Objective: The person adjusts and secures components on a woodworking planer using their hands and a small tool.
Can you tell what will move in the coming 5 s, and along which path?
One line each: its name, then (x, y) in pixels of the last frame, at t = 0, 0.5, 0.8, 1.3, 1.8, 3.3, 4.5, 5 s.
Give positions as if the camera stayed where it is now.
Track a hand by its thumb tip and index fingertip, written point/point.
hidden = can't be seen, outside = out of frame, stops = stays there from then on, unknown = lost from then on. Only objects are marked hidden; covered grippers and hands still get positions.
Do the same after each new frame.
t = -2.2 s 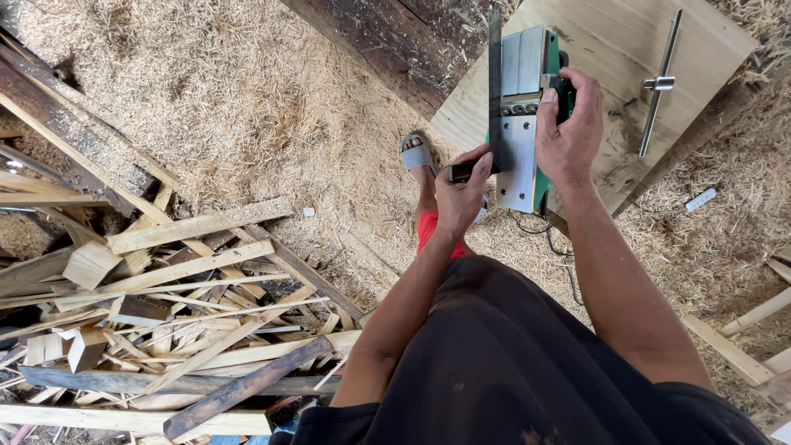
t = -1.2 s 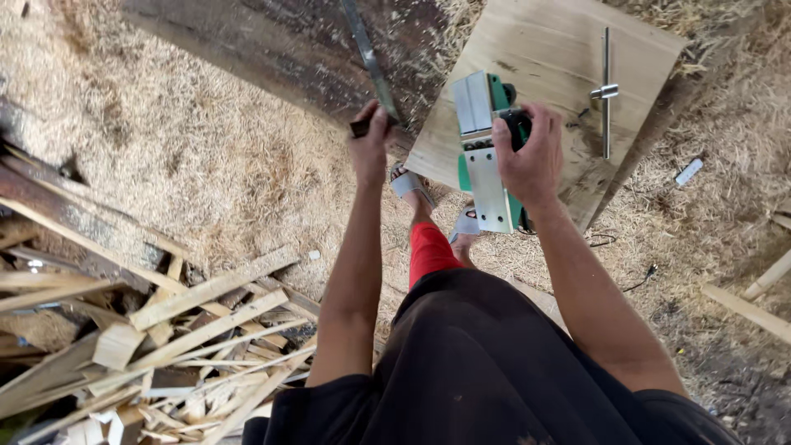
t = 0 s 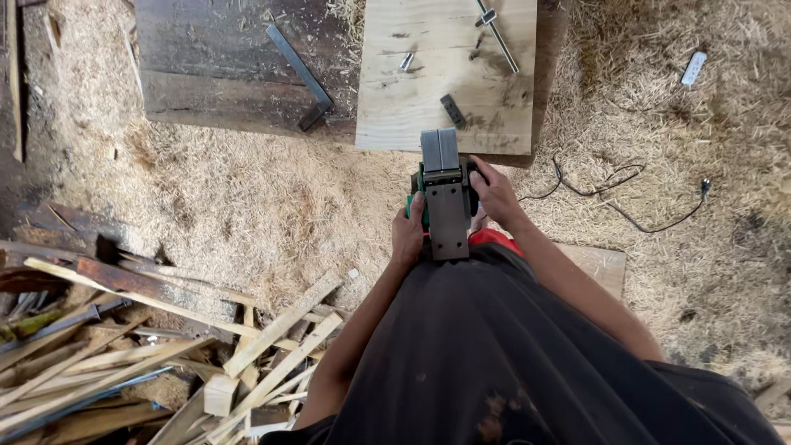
green electric hand planer: (445, 194) (362, 164) (353, 154) (372, 135) (369, 124) (361, 125) stops
left hand: (421, 189)/(426, 207) (339, 157)/(356, 185) (329, 150)/(346, 172) (347, 131)/(364, 154) (346, 117)/(358, 136) (342, 96)/(356, 126) (342, 105)/(358, 128) (338, 102)/(353, 131)
right hand: (465, 163)/(465, 144) (370, 132)/(376, 120) (362, 123)/(369, 113) (386, 100)/(395, 95) (383, 86)/(390, 82) (365, 108)/(382, 85) (376, 107)/(384, 93) (365, 117)/(378, 89)

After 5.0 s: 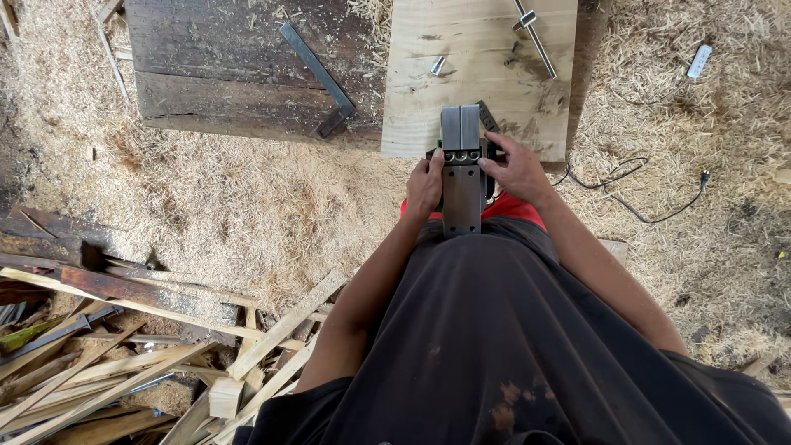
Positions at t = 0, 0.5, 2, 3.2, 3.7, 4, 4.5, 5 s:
green electric hand planer: (461, 169) (459, 168) (453, 220) (444, 243) (396, 202) (383, 156) (394, 142) (409, 135)
metal try square with dark handle: (324, 77) (324, 77) (324, 77) (324, 77) (324, 77) (324, 77) (342, 113) (363, 90)
left hand: (442, 141)/(445, 165) (441, 140)/(442, 163) (437, 183)/(437, 209) (436, 200)/(437, 206) (308, 180)/(292, 171) (279, 155)/(259, 143) (302, 122)/(291, 124) (342, 143)/(345, 130)
right hand: (475, 158)/(483, 127) (471, 154)/(482, 129) (459, 204)/(467, 204) (441, 220)/(440, 174) (397, 179)/(420, 149) (376, 140)/(408, 105) (400, 117)/(412, 83) (425, 114)/(415, 80)

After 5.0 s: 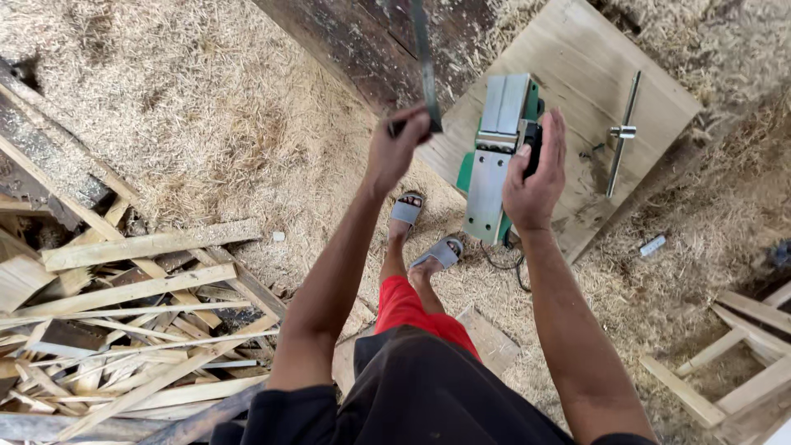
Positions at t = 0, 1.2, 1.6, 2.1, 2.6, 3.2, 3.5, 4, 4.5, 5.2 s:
green electric hand planer: (498, 157) (519, 170) (520, 171) (525, 170) (525, 171) (517, 169) (516, 166) (521, 164) (528, 163) (513, 165)
metal try square with dark handle: (426, 77) (496, 146) (497, 146) (497, 146) (492, 149) (489, 147) (492, 146) (492, 146) (484, 141) (488, 149)
left hand: (427, 116)/(433, 105) (501, 214)/(503, 195) (503, 214)/(505, 195) (505, 213)/(508, 196) (503, 216)/(509, 198) (496, 212)/(501, 194) (496, 210)/(501, 192) (500, 207)/(505, 192) (497, 210)/(501, 196) (493, 211)/(497, 196)
right hand: (529, 149)/(549, 112) (542, 164)/(564, 127) (543, 166)/(567, 129) (547, 168)/(570, 129) (547, 168)/(570, 131) (541, 164)/(562, 130) (540, 166)/(561, 129) (532, 160)/(561, 126) (514, 162)/(559, 132) (534, 152)/(549, 130)

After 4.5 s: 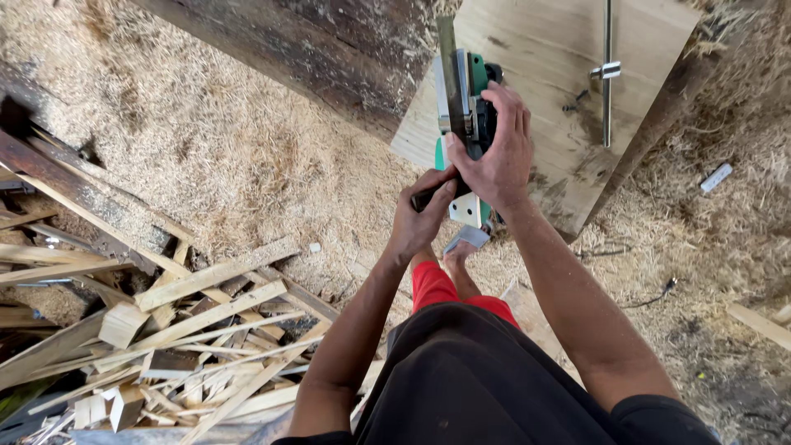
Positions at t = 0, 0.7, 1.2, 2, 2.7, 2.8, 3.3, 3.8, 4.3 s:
green electric hand planer: (467, 133) (453, 139) (449, 136) (433, 141) stops
metal try square with dark handle: (455, 114) (461, 121) (460, 117) (460, 120) (461, 122) (461, 122) (431, 125) stops
left hand: (453, 186)/(459, 171) (448, 189)/(452, 172) (444, 188)/(450, 174) (433, 194)/(437, 174) (435, 190)/(441, 170) (435, 190)/(440, 170) (409, 186)/(414, 170) stops
right hand: (455, 136)/(487, 95) (471, 121)/(478, 96) (440, 138)/(471, 95) (453, 125)/(456, 98) (457, 123)/(462, 95) (456, 122)/(462, 95) (450, 123)/(456, 98) (450, 122)/(458, 100) (450, 117)/(458, 95)

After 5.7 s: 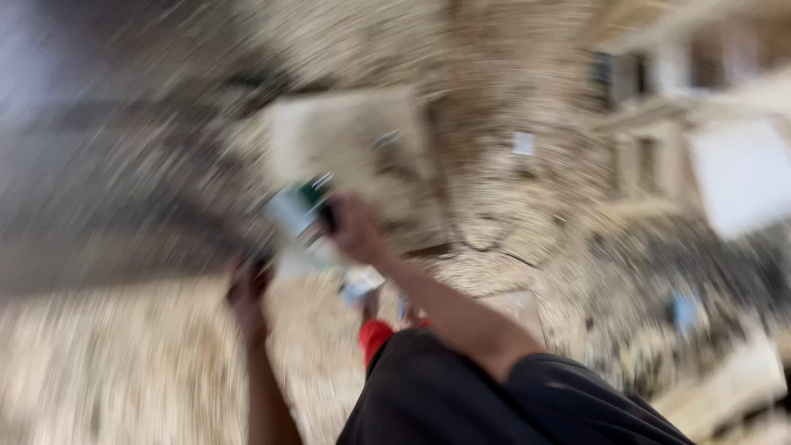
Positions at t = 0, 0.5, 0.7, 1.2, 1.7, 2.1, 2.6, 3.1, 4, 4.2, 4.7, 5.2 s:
green electric hand planer: (307, 222) (359, 275) (388, 285) (397, 264) (382, 285) (375, 332) (406, 337) (414, 353) (427, 355) (434, 347) (437, 321) (436, 309)
metal try square with dark handle: (256, 262) hidden hidden hidden (173, 217) stops
left hand: (245, 260)/(247, 244) (375, 221)/(383, 216) (387, 226)/(399, 220) (417, 279)/(394, 258) (356, 288)/(387, 288) (358, 379)/(369, 353) (387, 378)/(399, 363) (421, 399)/(439, 395) (428, 407)/(434, 383) (431, 391)/(434, 369) (434, 350)/(436, 330) (440, 330)/(428, 310)
right hand: (303, 210)/(314, 183) (360, 281)/(384, 220) (444, 297)/(450, 246) (496, 273)/(484, 248) (451, 254)/(428, 246) (417, 333)/(415, 327) (463, 340)/(459, 310) (515, 380)/(507, 346) (503, 370)/(502, 342) (504, 353)/(496, 327) (498, 309)/(488, 292) (496, 290)/(489, 277)

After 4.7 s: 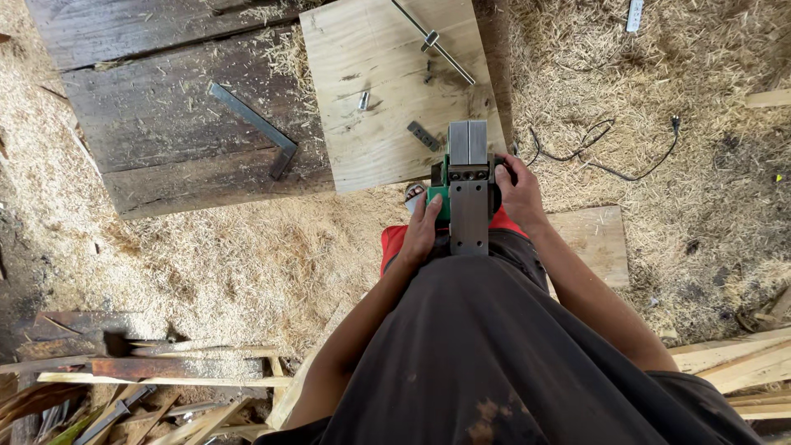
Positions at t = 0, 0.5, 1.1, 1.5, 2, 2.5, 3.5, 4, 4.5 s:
green electric hand planer: (467, 188) (468, 179) (473, 171) (482, 160) (480, 174) (480, 174) (480, 174) (479, 179) (486, 174)
sliding T-handle wrench: (431, 41) (431, 41) (431, 41) (440, 7) (540, 17) (582, 119) (512, 120) (543, 162) (526, 161)
small chrome socket: (363, 100) (363, 100) (363, 100) (363, 100) (363, 100) (375, 88) (494, 128) (504, 148) (512, 165)
left hand: (438, 188)/(446, 179) (446, 176)/(443, 167) (473, 142)/(448, 122) (478, 125)/(451, 108) (431, 115)/(420, 111) (383, 62)/(370, 65) (490, 137)/(490, 111) (446, 156)/(428, 143) (460, 163)/(436, 142)
right hand: (493, 157)/(490, 146) (497, 143)/(496, 136) (492, 101)/(495, 91) outside (518, 6)/outside (586, 98)/(575, 98) (511, 106)/(488, 108) (519, 176)/(515, 172) (502, 178)/(490, 179)

